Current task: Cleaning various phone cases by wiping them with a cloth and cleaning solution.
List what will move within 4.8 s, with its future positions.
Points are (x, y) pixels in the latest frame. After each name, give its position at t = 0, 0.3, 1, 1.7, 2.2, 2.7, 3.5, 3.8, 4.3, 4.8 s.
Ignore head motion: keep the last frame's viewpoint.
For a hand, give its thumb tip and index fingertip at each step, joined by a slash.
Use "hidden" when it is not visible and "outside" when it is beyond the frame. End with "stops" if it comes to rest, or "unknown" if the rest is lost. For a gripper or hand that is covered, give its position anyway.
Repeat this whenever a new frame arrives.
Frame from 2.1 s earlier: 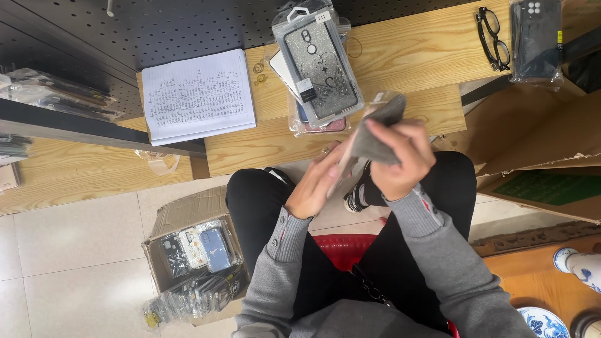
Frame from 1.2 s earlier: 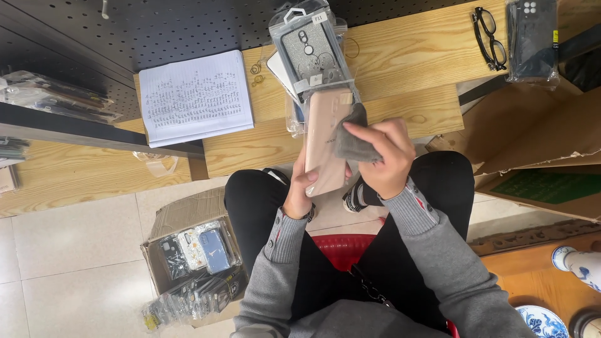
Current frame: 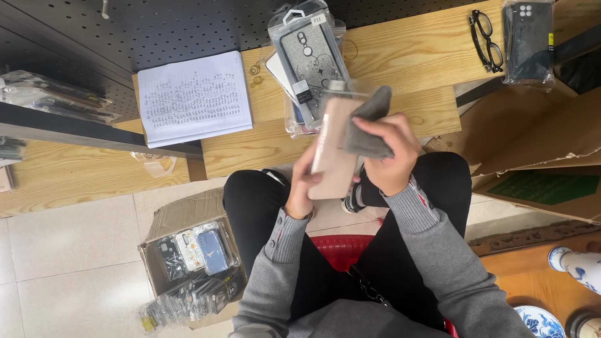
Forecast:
pink phone case in clear plastic bag: (335, 147) (292, 138) (311, 143) (318, 142) (312, 140) (305, 136) (323, 138) (318, 135) (331, 135) (338, 151)
grey cleaning cloth: (367, 130) (329, 158) (345, 145) (347, 148) (338, 145) (388, 117) (358, 139) (322, 163) (319, 167) (348, 145)
left hand: (322, 180)/(333, 130) (291, 168)/(286, 126) (278, 166)/(279, 143) (306, 161)/(299, 164) (299, 159)/(308, 149) (290, 166)/(290, 149) (304, 174)/(320, 123) (303, 172)/(316, 129) (295, 158)/(329, 128) (299, 163)/(345, 137)
right hand: (362, 125)/(357, 122) (326, 161)/(317, 160) (337, 146)/(333, 141) (345, 141)/(339, 138) (334, 146)/(327, 144) (401, 94)/(404, 92) (355, 132)/(358, 129) (333, 155)/(318, 156) (338, 162)/(316, 161) (357, 140)/(344, 137)

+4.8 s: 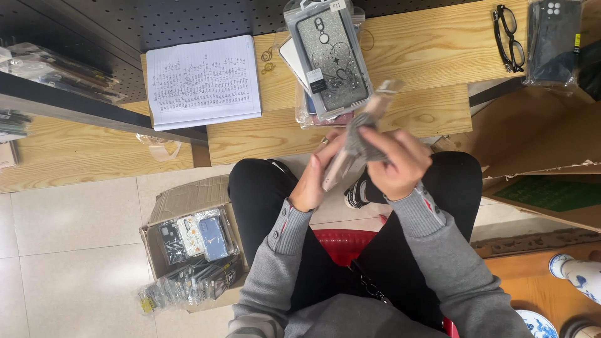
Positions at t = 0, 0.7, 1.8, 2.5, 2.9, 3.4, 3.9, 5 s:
pink phone case in clear plastic bag: (351, 146) (365, 131) (340, 139) (335, 139) (333, 131) (353, 146) (352, 135) (297, 114)
grey cleaning cloth: (362, 140) (358, 143) (380, 128) (379, 130) (319, 177) (373, 140) (349, 156) (349, 148)
left hand: (310, 155)/(359, 131) (336, 167)/(356, 135) (319, 167)/(347, 121) (306, 159)/(347, 132) (294, 145)/(337, 124) (333, 160)/(362, 132) (328, 158)/(349, 129) (297, 129)/(276, 106)
right hand: (372, 135)/(358, 131) (371, 139)/(358, 131) (380, 124)/(376, 120) (384, 125)/(378, 123) (337, 165)/(314, 168) (380, 133)/(370, 131) (358, 146)/(347, 146) (360, 139)/(351, 139)

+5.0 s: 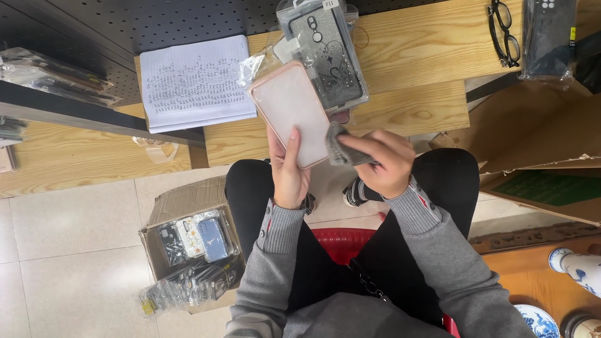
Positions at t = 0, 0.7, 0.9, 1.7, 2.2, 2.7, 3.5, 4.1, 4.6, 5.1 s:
pink phone case in clear plastic bag: (292, 115) (354, 135) (358, 138) (357, 139) (329, 128) (354, 142) (353, 149) (340, 125) (359, 151) (344, 127)
grey cleaning cloth: (345, 147) (386, 113) (378, 124) (381, 117) (359, 122) (385, 116) (368, 127) (325, 161) (379, 123) (338, 149)
left hand: (293, 130)/(271, 106) (353, 154)/(350, 119) (359, 158)/(358, 119) (355, 159)/(356, 121) (309, 144)/(319, 115) (340, 153)/(358, 123) (343, 148)/(360, 120) (299, 141)/(337, 128) (349, 157)/(363, 127) (308, 142)/(334, 121)
right hand: (355, 138)/(346, 138) (391, 107)/(387, 101) (382, 117)/(375, 112) (386, 112)/(383, 105) (367, 122)/(360, 115) (386, 113)/(383, 105) (376, 122)/(367, 116) (337, 152)/(320, 153) (381, 119)/(374, 113) (352, 140)/(335, 136)

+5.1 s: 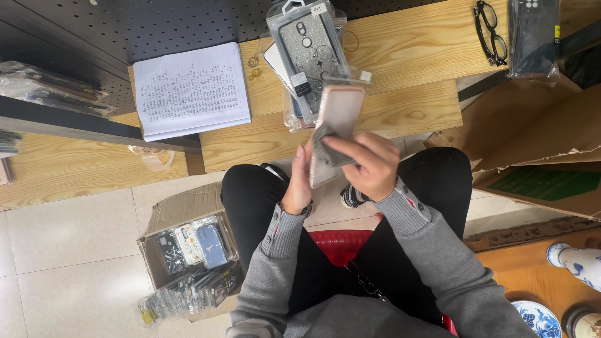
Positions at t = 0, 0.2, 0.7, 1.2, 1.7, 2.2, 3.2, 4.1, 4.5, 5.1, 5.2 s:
pink phone case in clear plastic bag: (336, 129) (342, 144) (317, 128) (338, 141) (321, 133) (315, 131) (305, 132) (332, 137) (327, 126) (340, 129) (332, 128)
grey cleaning cloth: (331, 150) (357, 127) (321, 154) (360, 118) (336, 134) (339, 133) (343, 136) (356, 125) (314, 168) (334, 147) (320, 160)
left hand: (300, 145)/(326, 123) (319, 151)/(346, 123) (288, 147)/(312, 114) (308, 150)/(337, 118) (293, 148)/(314, 113) (313, 158)/(308, 114) (287, 155)/(290, 126) (313, 153)/(324, 120) (287, 148)/(316, 130) (291, 148)/(338, 133) (285, 150)/(329, 136)
right hand: (344, 141)/(326, 138) (366, 123)/(354, 118) (335, 145)/(318, 145) (371, 117)/(357, 110) (353, 133)/(336, 129) (352, 132)/(335, 126) (344, 134)/(338, 129) (359, 123)/(351, 117) (323, 158)/(309, 160) (342, 140)/(326, 137) (333, 151)/(314, 151)

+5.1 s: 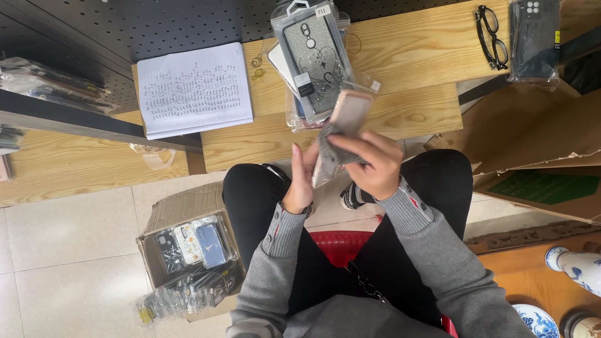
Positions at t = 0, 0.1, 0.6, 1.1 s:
pink phone case in clear plastic bag: (343, 130) (335, 129) (345, 148) (329, 138)
grey cleaning cloth: (336, 147) (323, 159) (359, 127) (366, 120)
left hand: (294, 148)/(341, 134) (288, 150)/(331, 136) (322, 150)/(346, 131) (308, 156)/(328, 121)
right hand: (344, 140)/(329, 137) (335, 151)/(317, 151) (367, 128)/(357, 121) (368, 119)/(363, 111)

